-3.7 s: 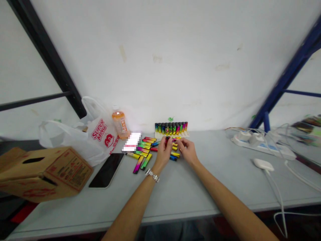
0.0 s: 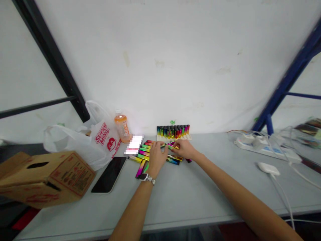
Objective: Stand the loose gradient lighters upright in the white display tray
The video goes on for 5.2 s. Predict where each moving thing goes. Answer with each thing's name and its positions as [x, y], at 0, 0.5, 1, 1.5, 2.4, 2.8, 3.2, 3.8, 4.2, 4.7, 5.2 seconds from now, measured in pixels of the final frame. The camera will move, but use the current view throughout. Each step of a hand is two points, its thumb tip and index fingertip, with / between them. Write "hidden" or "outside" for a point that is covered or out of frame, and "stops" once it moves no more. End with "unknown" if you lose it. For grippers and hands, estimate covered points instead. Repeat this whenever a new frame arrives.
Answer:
green-yellow gradient lighter: [164, 147] [166, 143] [167, 148] [169, 150] [174, 133] stops
magenta-yellow gradient lighter: [189, 160] [189, 160] [189, 160] [189, 160] [189, 160] [189, 160] [189, 160] [189, 160] [184, 150] [178, 144] [176, 147]
left hand: [167, 145]/[166, 144] [171, 142]/[173, 145] [170, 146]/[170, 153] [174, 147]/[173, 155] [168, 147]/[168, 147] [171, 150]/[170, 151] [172, 151]/[171, 152] [168, 154]/[171, 152] [172, 153]/[173, 153] [174, 143]/[174, 143] [169, 142]/[172, 147]
right hand: [171, 149]/[174, 149] [180, 143]/[180, 148] [180, 145]/[178, 153] [178, 146]/[178, 153] [176, 133]/[174, 131] [173, 133]/[171, 132] [173, 139]/[172, 129] [181, 144]/[182, 140] [180, 152]/[184, 152] [172, 147]/[173, 147] [178, 146]/[179, 153]

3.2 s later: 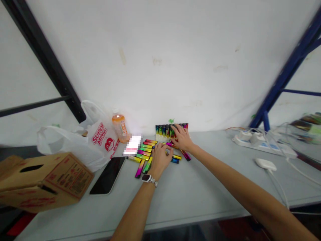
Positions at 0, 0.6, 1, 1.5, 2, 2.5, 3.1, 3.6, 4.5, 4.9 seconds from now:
magenta-yellow gradient lighter: [186, 155] [186, 155] [184, 149] [178, 143] [177, 146] [176, 144] [189, 144] [190, 149] [184, 135] [182, 131]
left hand: [172, 150]/[171, 151] [168, 153]/[171, 151] [171, 152]/[173, 152] [174, 142]/[174, 142] [169, 141]/[171, 146] [169, 140]/[170, 141] [170, 142]/[171, 147] [175, 146]/[175, 152] [180, 162]/[180, 158] [179, 162]/[180, 158]
right hand: [172, 138]/[171, 127] [181, 143]/[181, 138] [180, 150]/[184, 151] [172, 146]/[173, 146] [178, 145]/[179, 152] [173, 148]/[175, 149] [181, 142]/[181, 144] [187, 140]/[184, 152] [183, 133]/[182, 130] [183, 130]/[182, 129]

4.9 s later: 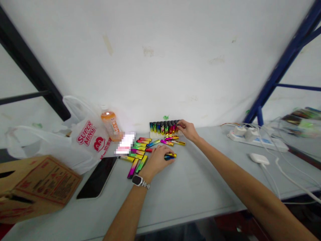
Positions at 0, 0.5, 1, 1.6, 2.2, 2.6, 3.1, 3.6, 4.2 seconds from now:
gold-magenta gradient lighter: [179, 143] [179, 143] [179, 143] [175, 139] [172, 145] [172, 145] [176, 142] [183, 132] [182, 126]
left hand: [173, 161]/[175, 156] [174, 161]/[175, 155] [173, 160]/[174, 155] [169, 152]/[169, 151] [171, 149]/[169, 151] [171, 149]/[169, 151] [171, 151]/[171, 150] [174, 152]/[174, 152] [174, 152]/[174, 152]
right hand: [178, 127]/[177, 125] [179, 127]/[176, 126] [179, 139]/[177, 130] [172, 142]/[175, 142] [171, 142]/[176, 150] [172, 142]/[177, 149] [174, 139]/[174, 140] [183, 130]/[183, 127] [182, 124]/[181, 124]

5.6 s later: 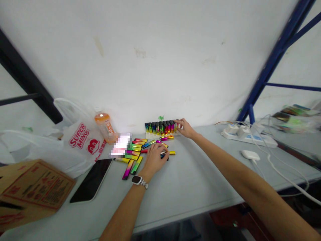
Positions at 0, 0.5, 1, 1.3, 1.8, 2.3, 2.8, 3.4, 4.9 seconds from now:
magenta-yellow gradient lighter: [166, 139] [166, 139] [168, 138] [173, 143] [176, 141] [176, 139] [179, 124] [178, 125] [175, 127]
gold gradient lighter: hidden hidden hidden [166, 137] [166, 137] [166, 137] [166, 137] [166, 137] [171, 143]
left hand: [168, 153]/[168, 153] [164, 151]/[166, 152] [163, 149]/[164, 150] [164, 149]/[164, 151] [164, 150]/[164, 151] [165, 150]/[165, 151] [165, 150]/[166, 151] [166, 150]/[166, 152] [161, 147]/[163, 150]
right hand: [178, 129]/[174, 121] [168, 143]/[165, 138] [166, 138]/[166, 138] [172, 133]/[170, 143] [176, 133]/[175, 144] [173, 133]/[174, 135] [180, 120]/[181, 121] [177, 122]/[177, 123] [168, 136]/[168, 141]

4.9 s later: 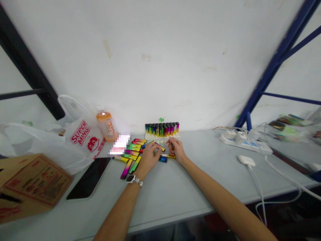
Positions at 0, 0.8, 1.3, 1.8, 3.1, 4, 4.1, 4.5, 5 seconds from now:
gold gradient lighter: [171, 145] [173, 143] [174, 141] [179, 137] [178, 129] stops
yellow-gold gradient lighter: [170, 156] [170, 156] [170, 156] [170, 156] [170, 156] [165, 141] [168, 143] [174, 145] [173, 145]
left hand: [161, 149]/[162, 151] [163, 150]/[164, 153] [164, 152]/[164, 153] [169, 155]/[167, 155] [162, 154]/[163, 146] [153, 143]/[158, 146] [152, 143]/[159, 146] [154, 144]/[160, 148] [154, 143]/[161, 149]
right hand: [169, 137]/[168, 143] [170, 138]/[172, 147] [171, 138]/[171, 141] [179, 132]/[179, 131] [178, 132]/[178, 123] [165, 138]/[167, 137] [166, 139]/[167, 137] [172, 136]/[172, 148] [177, 134]/[172, 148]

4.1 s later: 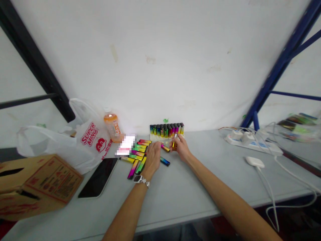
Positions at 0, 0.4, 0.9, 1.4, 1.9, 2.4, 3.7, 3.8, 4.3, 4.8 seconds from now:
yellow-gold gradient lighter: [174, 143] [179, 145] [179, 145] [178, 145] [179, 140] [181, 130] stops
pink-yellow gradient lighter: [165, 147] [165, 147] [165, 147] [165, 147] [165, 147] [165, 147] [165, 147] [165, 147] [174, 143] [179, 148]
left hand: [158, 143]/[164, 146] [160, 144]/[166, 148] [160, 143]/[166, 149] [162, 144]/[167, 150] [169, 148]/[169, 150] [168, 150]/[169, 151] [163, 152]/[169, 144] [160, 150]/[165, 142] [160, 147]/[162, 144] [167, 149]/[169, 148]
right hand: [171, 139]/[172, 137] [178, 136]/[178, 148] [182, 134]/[177, 148] [178, 136]/[174, 147] [176, 137]/[177, 139] [180, 128]/[180, 128] [179, 132]/[179, 126] [173, 140]/[174, 135] [169, 143]/[172, 142] [177, 140]/[177, 149]

